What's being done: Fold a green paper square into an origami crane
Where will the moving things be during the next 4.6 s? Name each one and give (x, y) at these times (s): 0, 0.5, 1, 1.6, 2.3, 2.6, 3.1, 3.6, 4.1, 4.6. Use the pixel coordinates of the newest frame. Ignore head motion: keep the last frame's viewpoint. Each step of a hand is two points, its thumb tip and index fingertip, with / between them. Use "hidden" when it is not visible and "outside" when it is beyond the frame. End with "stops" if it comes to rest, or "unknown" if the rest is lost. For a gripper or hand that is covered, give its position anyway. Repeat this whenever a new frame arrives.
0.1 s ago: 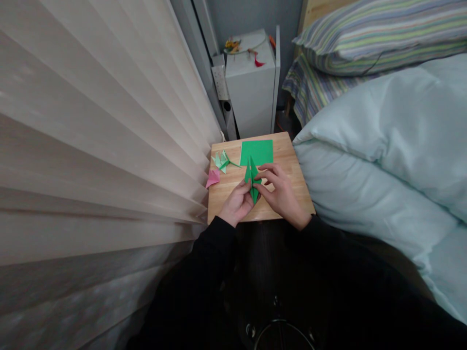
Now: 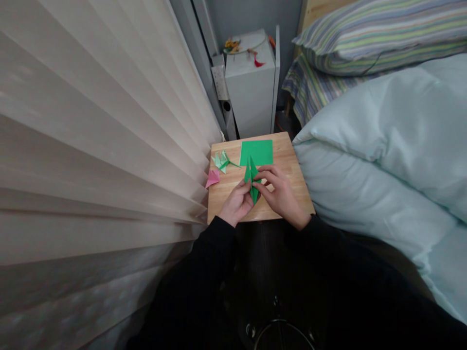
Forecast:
left hand: (254, 179)/(252, 176) (259, 183)/(249, 175) (251, 175)/(251, 181) (247, 174)/(249, 178) (255, 178)/(254, 177) (259, 190)/(256, 178) (232, 169)/(232, 161) (260, 181)/(257, 179) (256, 183)/(252, 175) (256, 183)/(254, 172)
right hand: (255, 183)/(253, 182) (260, 183)/(258, 184) (260, 182)/(257, 186) (256, 185)/(255, 187) (254, 185)/(255, 189) (259, 188)/(259, 173) (263, 180)/(268, 177) (261, 181)/(266, 180) (259, 181)/(266, 183) (258, 185)/(262, 182)

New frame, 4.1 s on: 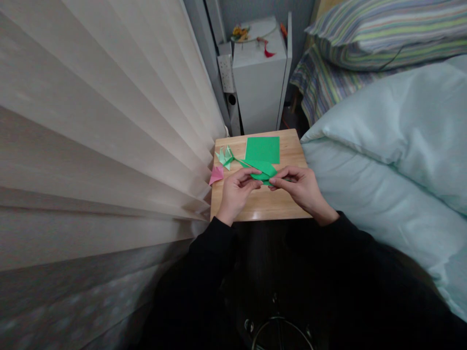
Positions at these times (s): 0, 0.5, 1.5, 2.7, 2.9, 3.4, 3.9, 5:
left hand: (263, 182)/(259, 173) (263, 182)/(262, 171) (264, 176)/(253, 181) (262, 175)/(255, 178) (262, 175)/(252, 179) (267, 182)/(263, 176) (270, 187)/(273, 178) (266, 180)/(264, 181)

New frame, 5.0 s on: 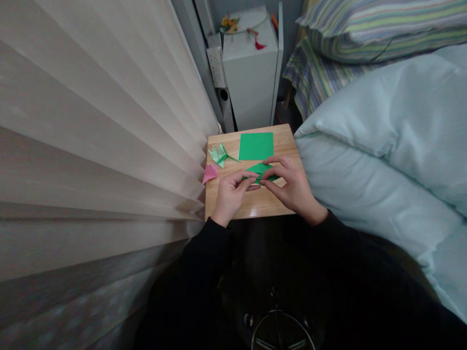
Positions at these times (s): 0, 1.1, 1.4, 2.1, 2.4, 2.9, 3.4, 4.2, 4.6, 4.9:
partly folded green origami paper: (260, 173) (259, 169) (258, 171) (258, 172) (258, 173) (258, 191) (262, 190) (262, 192) (261, 195) (264, 199)
left hand: (259, 178)/(258, 178) (254, 175)/(243, 172) (257, 176)/(253, 173) (258, 175)/(250, 179) (257, 174)/(246, 180) (250, 174)/(242, 157) (267, 187)/(264, 187) (269, 193)/(267, 187) (269, 197)/(269, 189) (265, 186)/(265, 188)
right hand: (262, 180)/(263, 182) (266, 170)/(271, 169) (262, 175)/(267, 177) (263, 174)/(269, 179) (261, 174)/(271, 180) (262, 193)/(272, 194) (263, 184)/(265, 165) (264, 183)/(268, 176) (265, 182)/(265, 185) (262, 184)/(267, 188)

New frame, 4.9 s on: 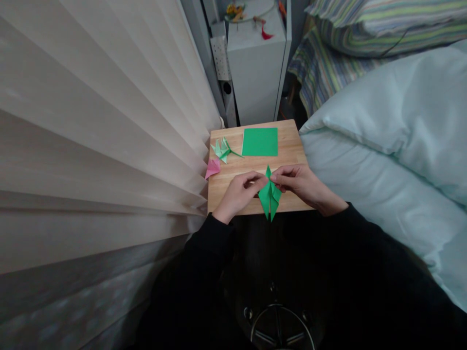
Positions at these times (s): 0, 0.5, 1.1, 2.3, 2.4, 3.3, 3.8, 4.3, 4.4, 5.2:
partly folded green origami paper: (269, 194) (268, 196) (273, 196) (273, 197) (273, 196) (266, 185) (263, 188) (262, 189) (262, 189) (264, 193)
left hand: (271, 181)/(269, 184) (271, 181)/(265, 182) (268, 177)/(264, 183) (272, 178)/(266, 182) (271, 178)/(265, 182) (264, 175)/(260, 181) (261, 173)/(258, 176) (260, 175)/(258, 179) (259, 175)/(257, 179) (262, 175)/(255, 175)
right hand: (268, 179)/(272, 184) (267, 180)/(271, 187) (265, 184)/(268, 186) (263, 185)/(267, 187) (263, 186)/(267, 187) (261, 182)/(268, 179) (257, 185)/(266, 191) (259, 190)/(264, 188) (260, 187)/(266, 178) (261, 184)/(264, 184)

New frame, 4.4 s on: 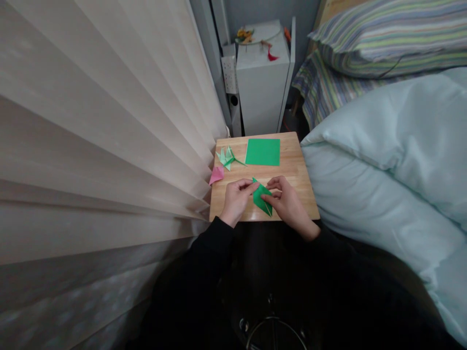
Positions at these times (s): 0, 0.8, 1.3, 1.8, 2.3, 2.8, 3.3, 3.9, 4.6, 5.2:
left hand: (261, 183)/(259, 187) (263, 183)/(257, 183) (267, 186)/(262, 188) (268, 186)/(263, 189) (268, 186)/(263, 188) (266, 186)/(264, 188) (257, 178)/(259, 185) (265, 187)/(262, 189) (267, 190)/(262, 192) (263, 185)/(254, 176)
right hand: (261, 195)/(268, 187) (262, 192)/(265, 192) (262, 191)/(263, 193) (263, 192)/(265, 197) (263, 193)/(266, 197) (263, 194)/(266, 197) (262, 196)/(264, 199) (261, 195)/(264, 199) (261, 194)/(264, 196) (261, 194)/(265, 191)

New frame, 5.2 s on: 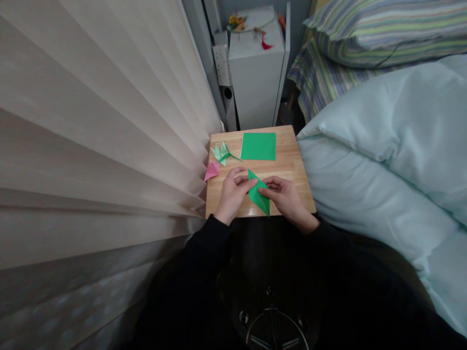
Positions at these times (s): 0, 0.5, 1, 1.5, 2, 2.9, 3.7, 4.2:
partly folded green origami paper: (258, 193) (260, 195) (260, 194) (260, 193) (254, 187) (261, 191) (262, 183) (266, 180)
left hand: (259, 180)/(249, 171) (263, 183)/(257, 182) (254, 176)/(252, 183) (262, 180)/(256, 187) (255, 176)/(249, 183) (257, 189)/(252, 187) (261, 183)/(254, 176) (266, 193)/(262, 185)
right hand: (257, 190)/(261, 186) (256, 188)/(260, 192) (256, 187)/(260, 193) (257, 185)/(262, 192) (258, 185)/(262, 192) (268, 183)/(271, 188) (264, 191)/(261, 179) (269, 181)/(271, 184)

